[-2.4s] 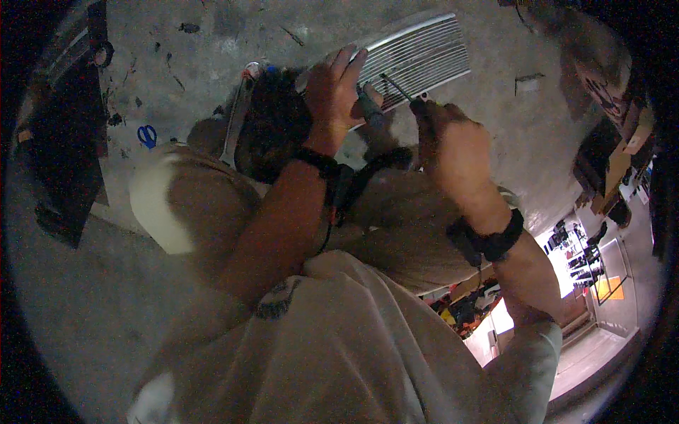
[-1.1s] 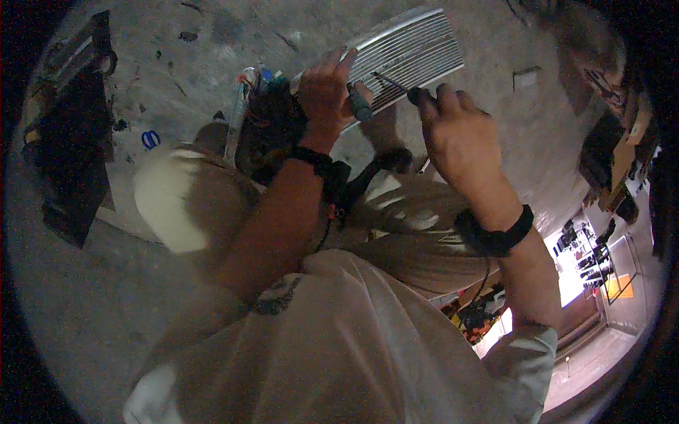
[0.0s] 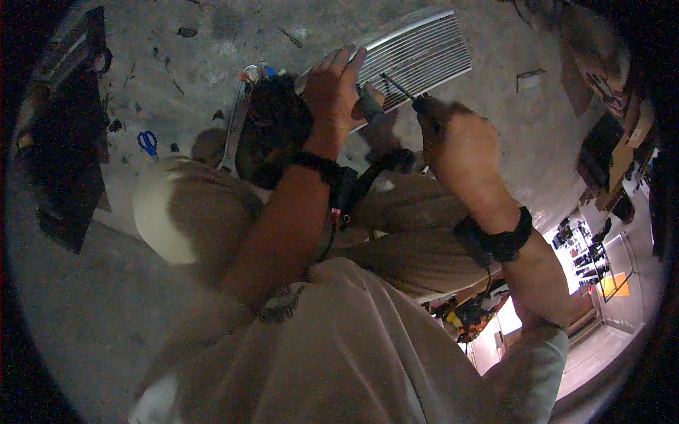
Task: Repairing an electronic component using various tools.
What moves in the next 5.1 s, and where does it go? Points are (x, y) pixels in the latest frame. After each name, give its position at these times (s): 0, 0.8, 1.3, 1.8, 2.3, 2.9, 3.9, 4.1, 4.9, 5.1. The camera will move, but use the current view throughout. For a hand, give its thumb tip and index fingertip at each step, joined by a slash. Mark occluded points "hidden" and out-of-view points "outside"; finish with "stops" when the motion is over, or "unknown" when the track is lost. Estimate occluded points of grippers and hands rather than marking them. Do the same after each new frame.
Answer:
silver ribbed grille panel: (395, 66) (395, 66) (394, 63) (387, 65) (385, 65) (385, 63) (393, 58) (401, 50) (375, 77) (381, 72)
black and red screwdriver: (419, 103) (417, 103) (417, 99) (417, 81) (419, 92) (419, 92) (366, 55) (350, 61) (382, 47) (453, 86)
green-handled screwdriver: (369, 106) (368, 107) (362, 102) (348, 96) (346, 91) (331, 86) (326, 91) (322, 94) (344, 97) (350, 98)
left hand: (370, 89)/(359, 53) (372, 89)/(360, 48) (364, 80)/(360, 47) (359, 78)/(355, 47) (354, 76)/(352, 49) (344, 75)/(344, 49) (350, 75)/(343, 55) (357, 80)/(341, 61) (359, 85)/(349, 56) (359, 82)/(350, 52)
right hand: (427, 119)/(429, 105) (430, 132)/(421, 108) (421, 106)/(427, 106) (421, 92)/(424, 77) (441, 103)/(435, 88) (438, 104)/(432, 86) (379, 95)/(373, 44) (366, 110)/(356, 48) (397, 88)/(395, 42) (470, 105)/(471, 71)

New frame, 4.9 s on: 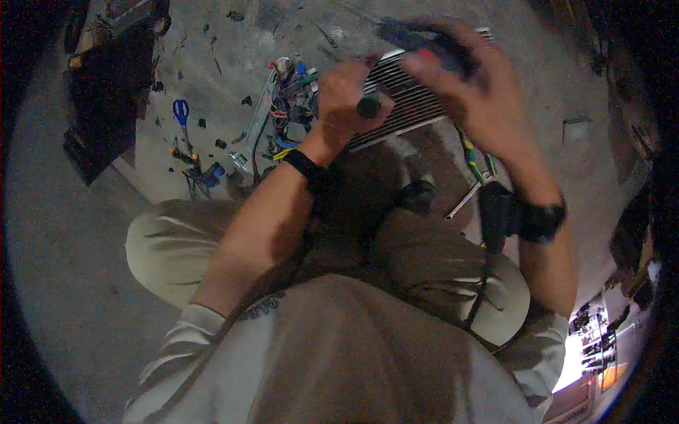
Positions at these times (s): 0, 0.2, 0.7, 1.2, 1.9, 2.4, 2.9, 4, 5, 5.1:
silver ribbed grille panel: (405, 90) (412, 84) (416, 84) stops
black and red screwdriver: (398, 34) (481, 86) (431, 132) (423, 130) (422, 130) (421, 131) (420, 130) (416, 118) (415, 124) (417, 126)
green-handled screwdriver: (369, 106) (373, 106) (372, 114) (373, 114) (372, 114) (372, 115) (371, 114) (378, 115) (391, 122) (391, 123)
right hand: (411, 80)/(416, 34) (501, 111)/(504, 71) (450, 169)/(446, 139) (434, 164)/(434, 138) (434, 160)/(433, 134) (433, 162)/(429, 137) (435, 166)/(430, 137) (431, 159)/(423, 130) (433, 166)/(416, 128) (436, 160)/(426, 126)

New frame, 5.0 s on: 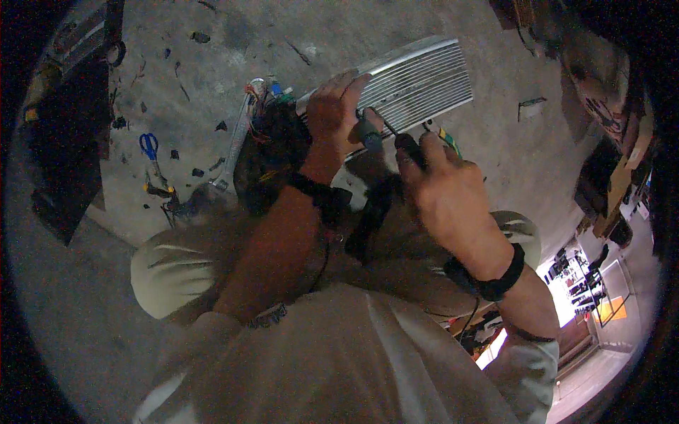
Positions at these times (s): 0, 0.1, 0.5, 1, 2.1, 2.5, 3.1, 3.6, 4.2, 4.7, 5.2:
black and red screwdriver: (403, 141) (404, 142) (413, 132) (398, 144) (403, 138) (408, 136) (397, 146) (401, 146) (402, 148) (398, 150) (393, 148)
right hand: (421, 175)/(405, 145) (423, 169)/(412, 141) (431, 157)/(426, 125) (411, 175)/(410, 150) (411, 170)/(414, 146) (414, 156)/(422, 136) (403, 164)/(401, 141) (405, 179)/(402, 145) (409, 182)/(403, 146) (402, 163)/(403, 151) (400, 180)/(397, 156)

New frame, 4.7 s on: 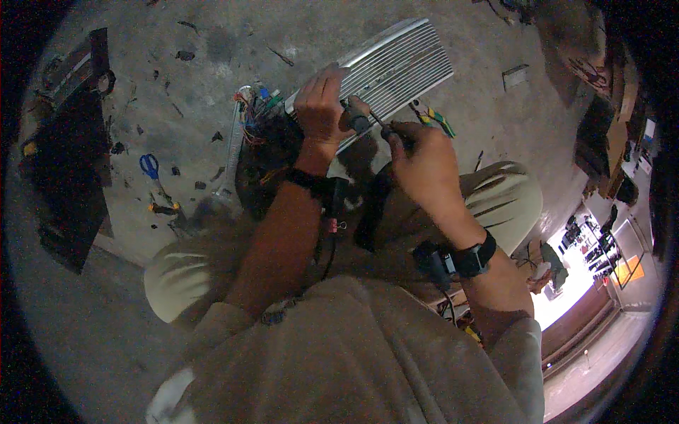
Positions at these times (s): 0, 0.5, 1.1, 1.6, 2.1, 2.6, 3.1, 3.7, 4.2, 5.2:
silver ribbed grille panel: (376, 82) (375, 83) (372, 84) (372, 87) (372, 87) (365, 90) (362, 88) (375, 74) (364, 84) (382, 66)
black and red screwdriver: (388, 130) (383, 129) (384, 130) (381, 136) (385, 138) (382, 144) (377, 142) (468, 55) (497, 75) (545, 85)
green-handled screwdriver: (356, 118) (355, 119) (352, 123) (349, 130) (349, 131) (339, 134) (335, 135) (358, 110) (343, 119) (347, 100)
left hand: (360, 94)/(345, 68) (354, 98)/(343, 73) (354, 101)/(340, 75) (349, 102)/(338, 76) (351, 108)/(336, 79) (341, 104)/(333, 82) (344, 106)/(333, 83) (375, 94)/(360, 71) (365, 119)/(347, 105) (375, 95)/(366, 84)
right hand: (394, 142)/(393, 131) (394, 158)/(388, 137) (401, 161)/(395, 129) (390, 152)/(397, 144) (395, 169)/(389, 144) (394, 169)/(396, 149) (384, 158)/(388, 149) (491, 80)/(497, 59) (551, 86)/(553, 65) (550, 97)/(544, 91)

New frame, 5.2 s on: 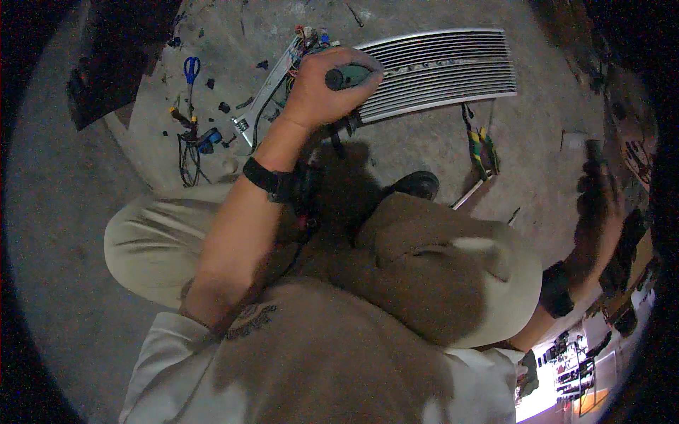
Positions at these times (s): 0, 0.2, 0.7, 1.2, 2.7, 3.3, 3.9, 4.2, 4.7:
black and red screwdriver: (594, 152) (559, 158) (528, 147) (511, 170) hidden hidden hidden hidden hidden
green-handled screwdriver: (348, 76) (353, 78) (378, 105) (371, 80) (464, 146) (448, 101) (411, 88) (381, 69) (352, 54)
left hand: (380, 82)/(376, 68) (381, 81)/(376, 69) (392, 106)/(392, 86) (396, 81)/(389, 66) (437, 148)/(438, 135) (361, 86)/(344, 52) (358, 85)/(342, 51) (357, 86)/(344, 51) (369, 96)/(349, 65)
right hand: (595, 167)/(592, 160) (570, 170)/(560, 160) (537, 155)/(533, 149) (508, 176)/(514, 170) (455, 158)/(464, 128) (460, 110)/(463, 97) (410, 92)/(424, 80) (366, 70)/(379, 61) (329, 50)/(357, 51)

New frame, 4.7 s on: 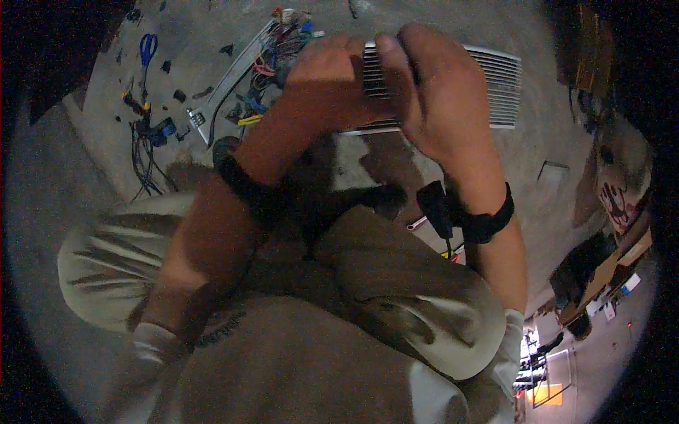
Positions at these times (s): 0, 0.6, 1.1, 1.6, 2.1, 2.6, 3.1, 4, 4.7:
silver ribbed grille panel: (424, 82) (428, 83) (429, 81) (428, 81) (418, 76) (387, 52) (371, 18) (357, 48) (392, 104)
green-handled screwdriver: (404, 58) (380, 77) (371, 75) (349, 67) (316, 65) (265, 29) outside (234, 44) (300, 143)
small chair with yellow metal legs: hidden hidden hidden hidden hidden (367, 355) (342, 374) (305, 351) (351, 355)
left hand: (384, 100)/(364, 59) (401, 81)/(380, 61) (403, 72)/(390, 46) (392, 67)/(385, 41) (363, 61)/(364, 32) (319, 30)/(313, 17) (306, 7)/outside (299, 43)/(300, 22) (339, 115)/(342, 77)
right hand: (380, 46)/(407, 55) (418, 72)/(430, 44) (460, 167)/(471, 160) (461, 166)/(474, 159) (421, 255)/(425, 250) (347, 322)/(349, 320) (308, 332)/(309, 333) (273, 320)/(280, 315) (335, 322)/(342, 316)

